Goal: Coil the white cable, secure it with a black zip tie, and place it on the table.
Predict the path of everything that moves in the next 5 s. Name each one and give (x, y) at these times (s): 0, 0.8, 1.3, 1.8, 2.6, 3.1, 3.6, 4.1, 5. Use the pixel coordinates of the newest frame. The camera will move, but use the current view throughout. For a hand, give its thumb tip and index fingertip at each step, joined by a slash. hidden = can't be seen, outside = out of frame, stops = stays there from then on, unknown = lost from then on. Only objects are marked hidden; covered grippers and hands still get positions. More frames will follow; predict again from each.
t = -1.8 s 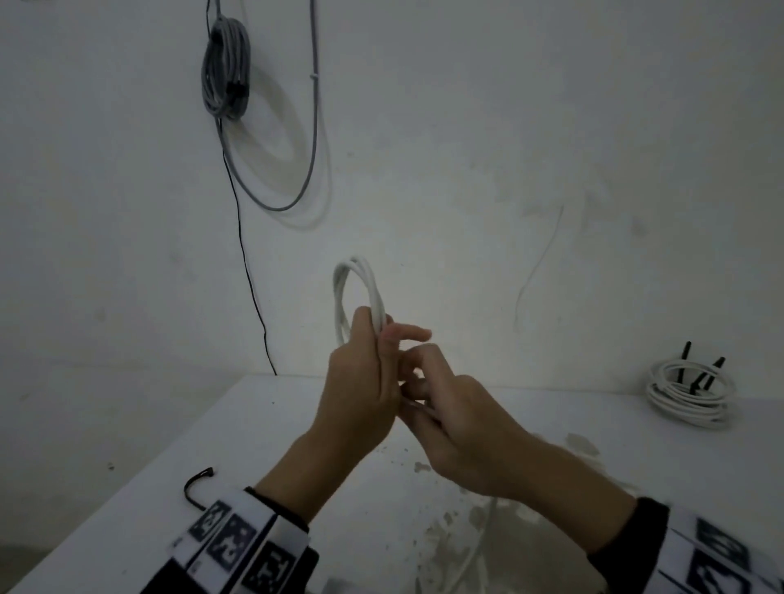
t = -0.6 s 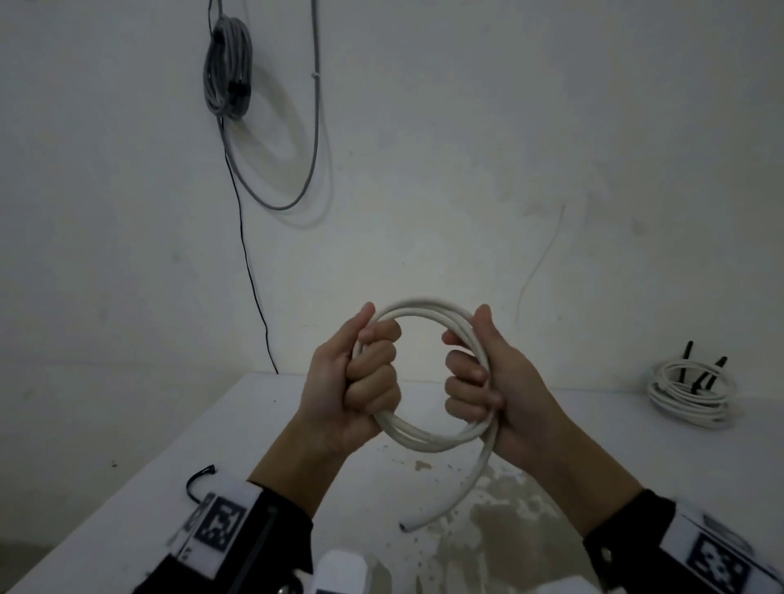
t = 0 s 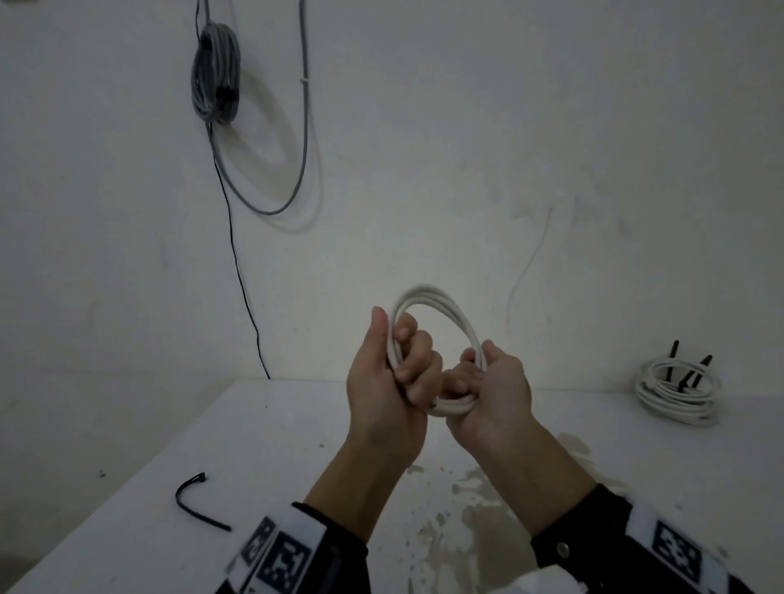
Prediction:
white cable: (436, 349) (434, 365) (434, 407) (431, 411) (446, 418) (440, 430) (448, 435) (431, 380) (427, 419)
left hand: (376, 309)/(405, 347) (391, 302)/(393, 348) (386, 315)/(401, 357) (393, 316)/(424, 338) (368, 348)/(441, 347) (368, 354)/(447, 352) (461, 380)/(454, 370) (396, 334)/(416, 346) (387, 359)/(385, 402)
right hand: (483, 338)/(471, 351) (465, 375)/(445, 382) (446, 328)/(419, 328) (456, 322)/(431, 332) (432, 403)/(412, 401) unknown

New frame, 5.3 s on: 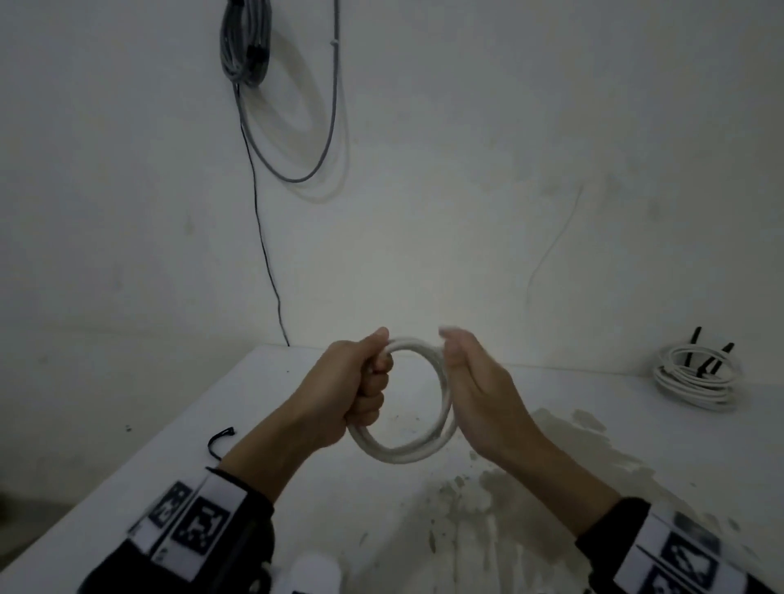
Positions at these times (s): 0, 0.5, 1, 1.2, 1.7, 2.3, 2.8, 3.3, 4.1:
white cable: (402, 400) (294, 490) (199, 487) (157, 502) (165, 497) (329, 454) (441, 428) (461, 485) (452, 508)
black zip tie: (211, 447) (211, 447) (211, 447) (211, 447) (226, 379) (332, 410) (447, 389) (459, 435) (450, 459)
left hand: (386, 326)/(376, 367) (286, 389)/(283, 443) (182, 428)/(186, 448) (140, 437)/(140, 465) (147, 436)/(140, 466) (319, 395)/(324, 415) (427, 383)/(452, 372) (442, 424)/(457, 418) (434, 449)/(445, 445)
right hand: (447, 337)/(424, 336) (294, 427)/(297, 420) (212, 424)/(226, 442) (220, 400)/(218, 424) (265, 390)/(258, 390) (361, 396)/(367, 407) (472, 373)/(467, 373) (482, 426)/(478, 427) (458, 452)/(455, 449)

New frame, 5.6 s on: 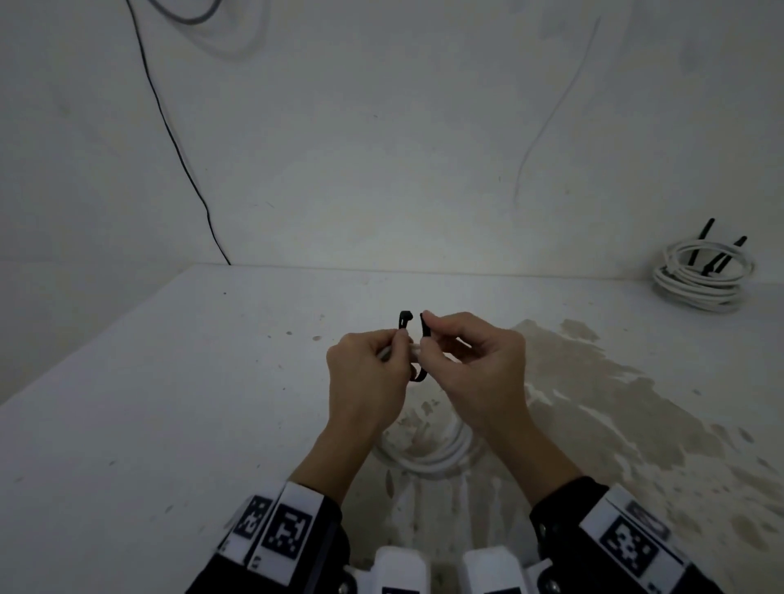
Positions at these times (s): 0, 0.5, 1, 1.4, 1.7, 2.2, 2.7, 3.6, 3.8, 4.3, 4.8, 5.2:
white cable: (424, 423) (426, 423) (426, 422) (422, 424) (415, 421) (414, 422) (423, 424) (472, 411) (478, 408) (459, 401) (471, 404) (449, 364)
black zip tie: (418, 367) (422, 368) (427, 368) (433, 356) (415, 346) (414, 330) (449, 329) (488, 275) (486, 277) (480, 271) (480, 272) (424, 259)
left hand: (401, 327)/(422, 348) (414, 327)/(421, 352) (402, 333)/(418, 311) (409, 337)/(424, 316) (391, 329)/(405, 311) (400, 330)/(419, 307) (426, 334)/(454, 321) (492, 296)/(522, 271) (489, 297)/(519, 287) (473, 306)/(493, 300) (482, 302)/(483, 323) (423, 265)/(452, 274)
right hand: (423, 339)/(421, 317) (425, 342)/(417, 331) (431, 333)/(419, 325) (432, 334)/(449, 312) (417, 327)/(408, 339) (408, 327)/(415, 310) (459, 267)/(459, 274) (511, 211)/(509, 222) (503, 212)/(501, 224) (516, 191)/(508, 203) (465, 246)/(461, 248) (485, 232)/(451, 321)

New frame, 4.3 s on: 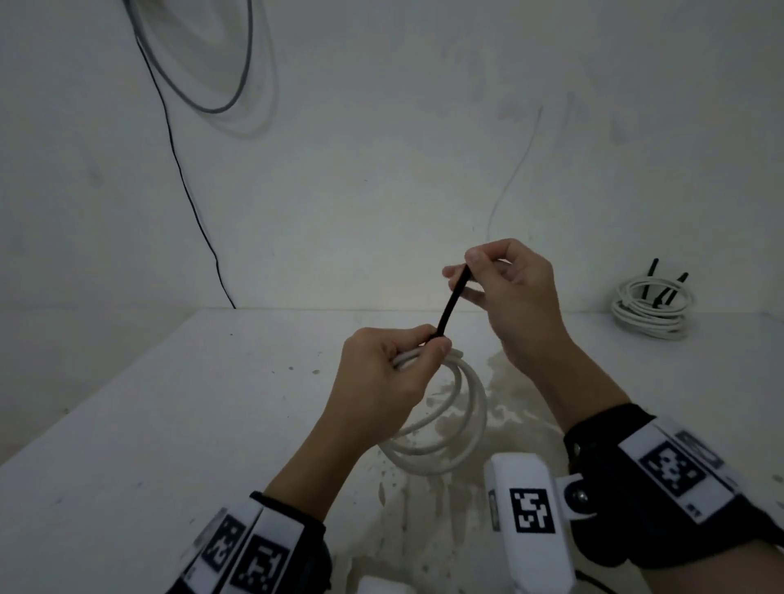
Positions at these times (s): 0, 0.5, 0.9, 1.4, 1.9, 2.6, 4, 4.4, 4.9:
white cable: (434, 413) (444, 416) (425, 384) (435, 343) (444, 339) (428, 384) (414, 377) (415, 380) (427, 386)
black zip tie: (447, 311) (448, 312) (404, 304) (455, 276) (472, 283) (424, 302) (415, 262) (401, 270) (394, 277)
left hand: (442, 338)/(456, 333) (448, 335)/(452, 352) (403, 308)/(425, 314) (395, 316)/(414, 341) (381, 305)/(435, 329) (406, 304)/(404, 373) (399, 299)/(413, 292) (381, 297)/(397, 314) (388, 300)/(397, 331)
right hand: (472, 250)/(466, 260) (437, 291)/(433, 293) (447, 283)/(428, 351) (490, 260)/(483, 331) (502, 266)/(484, 329) (438, 307)/(414, 312) (414, 306)/(415, 269) (412, 314)/(400, 269) (403, 323)/(403, 305)

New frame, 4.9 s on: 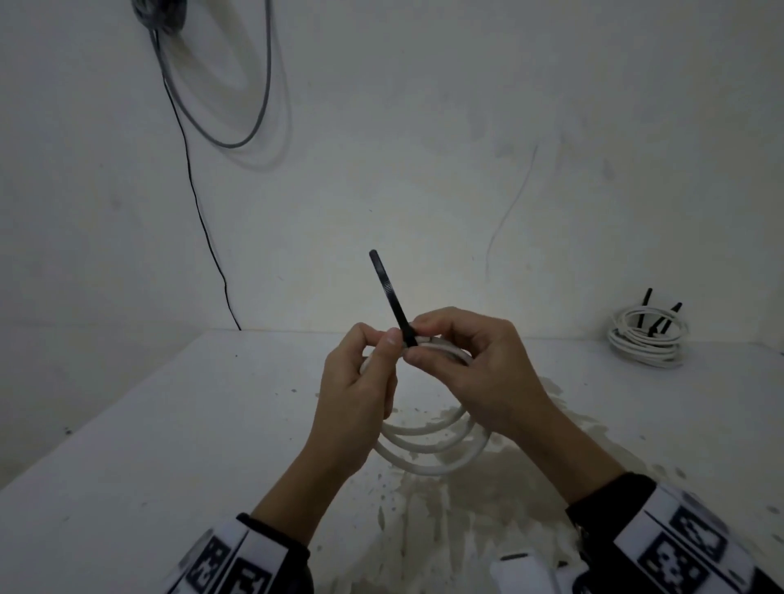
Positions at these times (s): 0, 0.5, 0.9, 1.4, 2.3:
white cable: (426, 410) (426, 409) (444, 423) (434, 422) (453, 372)
black zip tie: (397, 307) (407, 304) (428, 304) (414, 307) (442, 281)
left hand: (391, 329)/(399, 358) (419, 336)/(431, 327) (426, 327)/(447, 326) (409, 324)/(426, 327) (391, 325)/(433, 356)
right hand: (405, 351)/(405, 333) (428, 307)/(409, 310) (418, 298)/(409, 316) (413, 289)/(401, 316) (508, 290)/(489, 352)

